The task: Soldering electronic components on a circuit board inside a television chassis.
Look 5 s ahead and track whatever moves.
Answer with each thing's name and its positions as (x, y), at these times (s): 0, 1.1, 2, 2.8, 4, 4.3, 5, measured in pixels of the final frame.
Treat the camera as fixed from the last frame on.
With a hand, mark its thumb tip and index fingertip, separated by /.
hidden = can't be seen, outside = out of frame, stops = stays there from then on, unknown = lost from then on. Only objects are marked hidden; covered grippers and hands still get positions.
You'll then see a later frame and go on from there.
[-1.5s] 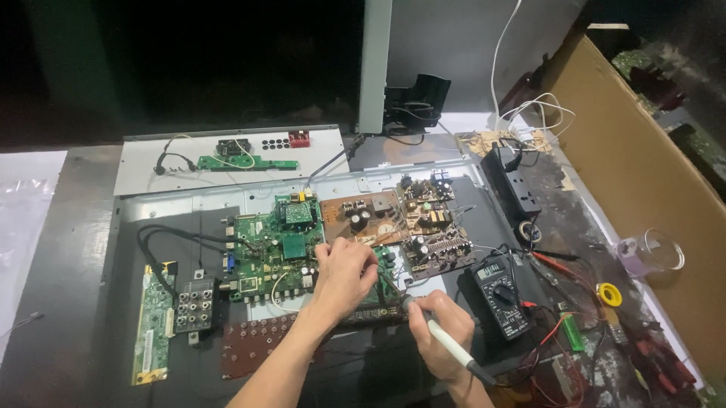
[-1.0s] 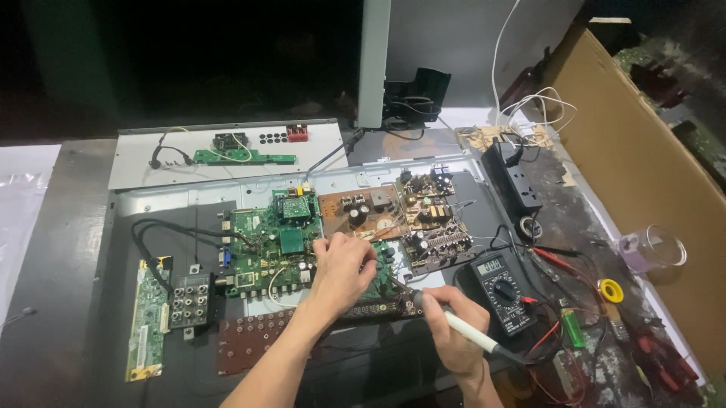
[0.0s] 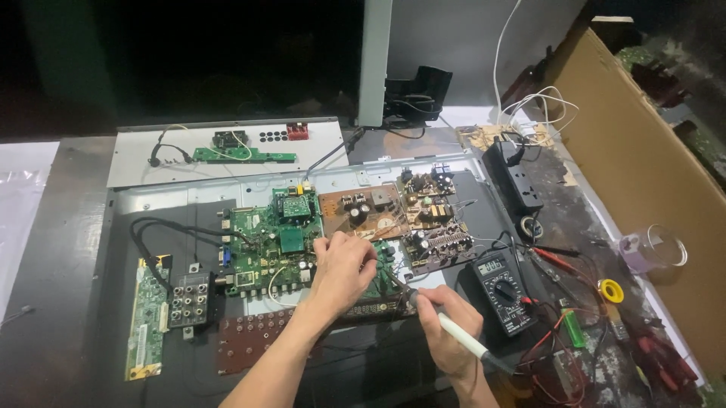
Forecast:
white-handled soldering iron: (439, 317) (433, 320) (441, 314) (455, 249) (444, 231) (449, 233) (447, 236)
right hand: (420, 300)/(419, 302) (413, 300)/(414, 302) (419, 295)/(418, 293) (437, 233)/(432, 252) (431, 226)/(425, 238) (434, 227)/(427, 241) (430, 232)/(425, 243)

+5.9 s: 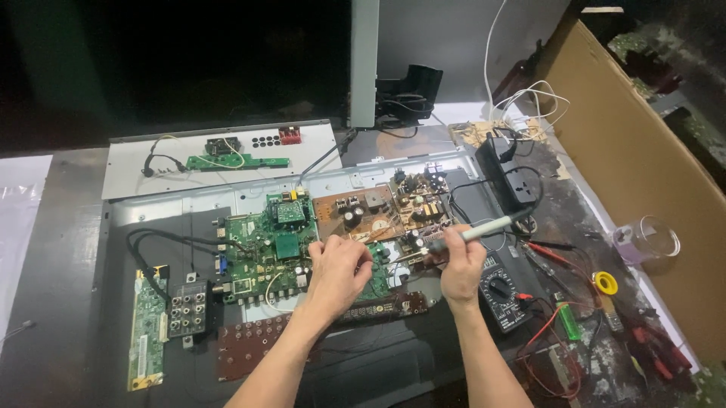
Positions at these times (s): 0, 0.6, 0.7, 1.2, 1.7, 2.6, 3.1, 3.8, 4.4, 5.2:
white-handled soldering iron: (459, 237) (442, 240) (442, 240) (441, 239) (446, 239) (441, 241) stops
right hand: (449, 228)/(436, 241) (423, 233)/(419, 247) (424, 234)/(421, 246) (422, 234)/(420, 245) (430, 233)/(425, 243) (422, 236)/(419, 249) (419, 236)/(416, 247) (424, 233)/(419, 244) (422, 235)/(417, 246) (421, 239)/(418, 247)

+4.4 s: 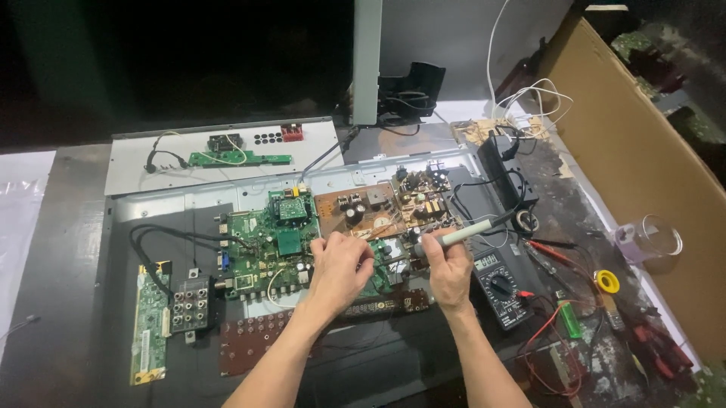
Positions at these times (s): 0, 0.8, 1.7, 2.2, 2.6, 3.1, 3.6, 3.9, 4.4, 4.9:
right hand: (423, 232)/(418, 244) (423, 236)/(420, 245) (423, 234)/(419, 243) (425, 234)/(420, 244) (427, 235)/(421, 244) (433, 238)/(428, 245) (427, 242)/(421, 253) (428, 244)/(425, 255) (422, 245)/(420, 254) (422, 250)/(420, 258)

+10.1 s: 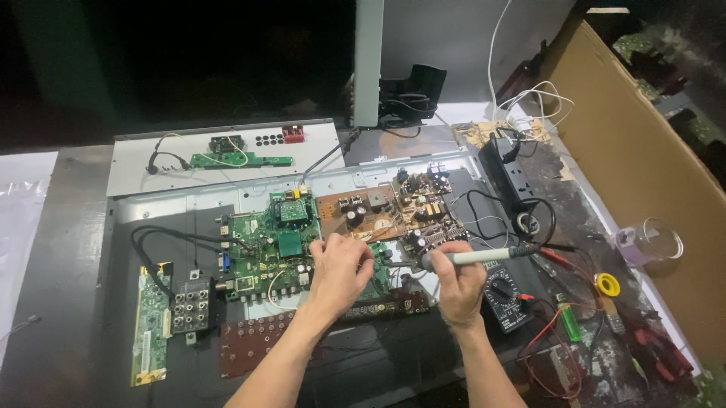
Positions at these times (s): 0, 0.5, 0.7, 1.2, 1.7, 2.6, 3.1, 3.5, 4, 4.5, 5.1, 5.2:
left hand: (369, 263)/(369, 262) (373, 276)/(372, 259) (377, 331)/(378, 257) (378, 324)/(368, 256) (336, 334)/(326, 311) (366, 308)/(359, 286) (370, 299)/(360, 297) stops
right hand: (435, 249)/(432, 255) (423, 249)/(422, 257) (427, 250)/(424, 256) (434, 248)/(429, 253) (433, 251)/(427, 255) (425, 255)/(423, 259) (430, 254)/(427, 257) (433, 252)/(428, 255) (433, 253)/(429, 257) (422, 263)/(420, 264) stops

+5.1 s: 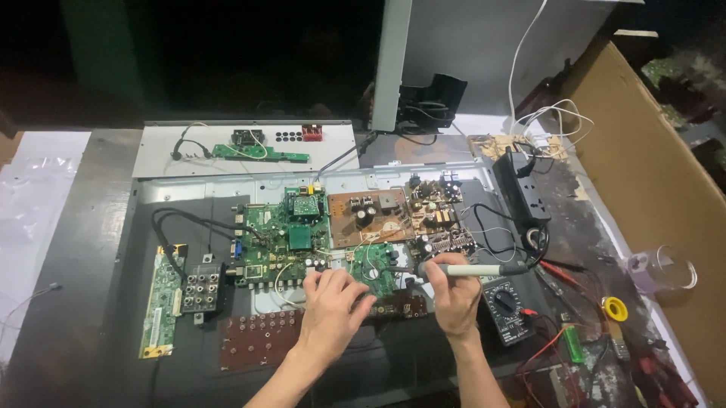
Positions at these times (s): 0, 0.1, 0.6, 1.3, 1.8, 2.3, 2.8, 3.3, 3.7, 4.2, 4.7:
white-handled soldering iron: (446, 270) (446, 271) (445, 272) (434, 288) (443, 277) stops
right hand: (431, 266)/(429, 267) (430, 266)/(427, 268) (430, 267)/(428, 271) (415, 283)/(416, 285) (426, 274)/(425, 275) (424, 271)/(425, 276) (424, 274)/(424, 277) (427, 271)/(427, 275) (427, 270)/(427, 274) (422, 280)/(432, 273) (425, 275)/(426, 278)

